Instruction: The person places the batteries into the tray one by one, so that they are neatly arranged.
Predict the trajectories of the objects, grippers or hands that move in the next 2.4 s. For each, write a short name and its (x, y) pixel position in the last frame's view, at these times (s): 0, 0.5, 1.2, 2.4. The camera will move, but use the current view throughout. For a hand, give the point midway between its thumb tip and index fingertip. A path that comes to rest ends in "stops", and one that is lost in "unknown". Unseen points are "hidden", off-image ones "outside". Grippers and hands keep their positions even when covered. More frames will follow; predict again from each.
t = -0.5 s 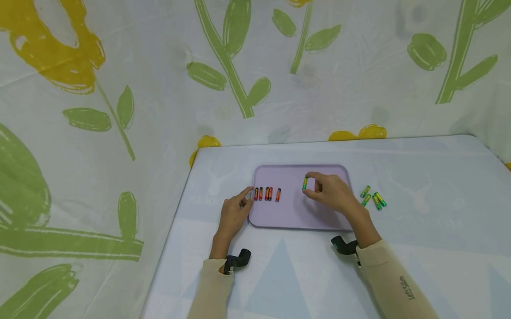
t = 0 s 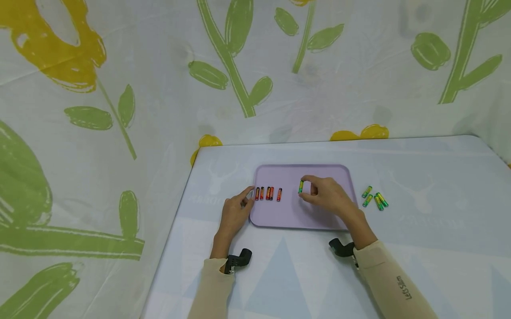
green and yellow battery: (301, 187) (295, 191) (289, 193) (285, 195)
right hand: (300, 190) (294, 193) (287, 196) (314, 182)

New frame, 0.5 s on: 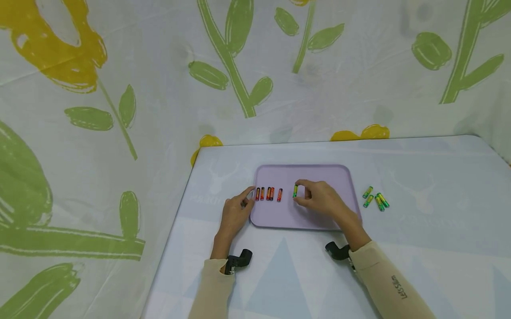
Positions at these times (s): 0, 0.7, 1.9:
green and yellow battery: (295, 191) (289, 194) (285, 196)
right hand: (294, 194) (288, 197) (314, 183)

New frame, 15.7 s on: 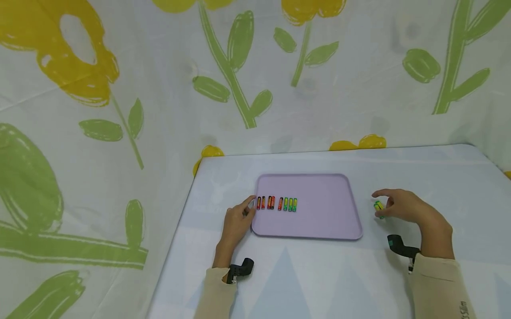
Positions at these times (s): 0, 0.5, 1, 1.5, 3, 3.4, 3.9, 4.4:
green and yellow battery: (377, 209) (378, 210) (369, 199) (353, 193) (338, 196) (336, 196) stops
right hand: (375, 207) (378, 213) (368, 202) (353, 197) (338, 200) (336, 200) stops

